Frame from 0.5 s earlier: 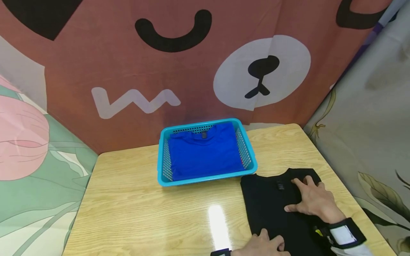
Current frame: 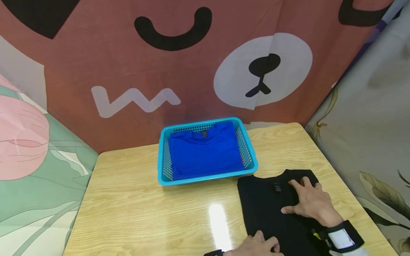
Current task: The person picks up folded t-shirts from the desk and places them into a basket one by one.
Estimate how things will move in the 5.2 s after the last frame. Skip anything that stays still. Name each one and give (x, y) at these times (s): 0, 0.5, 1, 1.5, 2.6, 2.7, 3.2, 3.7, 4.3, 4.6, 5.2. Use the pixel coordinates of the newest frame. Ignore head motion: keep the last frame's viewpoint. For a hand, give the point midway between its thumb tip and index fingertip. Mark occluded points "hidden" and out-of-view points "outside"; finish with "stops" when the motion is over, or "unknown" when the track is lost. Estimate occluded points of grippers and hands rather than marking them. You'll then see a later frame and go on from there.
folded black t-shirt: (283, 218) (273, 219) (262, 221) (253, 224) (236, 226) (232, 227) (222, 229) stops
left hand: outside outside outside outside outside outside outside (202, 246) (183, 205) (182, 203) (188, 213)
right hand: (289, 196) (280, 199) (267, 202) (262, 203) (245, 207) (243, 208) (234, 211) (237, 199) (249, 188) (249, 188) (251, 205)

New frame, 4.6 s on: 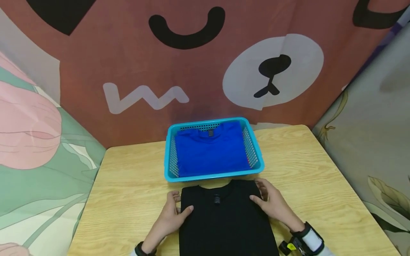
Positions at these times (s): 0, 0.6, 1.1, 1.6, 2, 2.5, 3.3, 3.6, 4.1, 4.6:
folded black t-shirt: (225, 227) (225, 228) (226, 232) (227, 233) (227, 227) (223, 199) (219, 162) (216, 156) (215, 155) (214, 153)
left hand: (187, 200) (193, 210) (196, 216) (196, 219) (190, 213) (183, 185) (183, 147) (184, 141) (186, 141) (182, 139)
right hand: (254, 188) (256, 205) (255, 220) (257, 218) (264, 212) (263, 188) (248, 146) (244, 141) (241, 140) (239, 138)

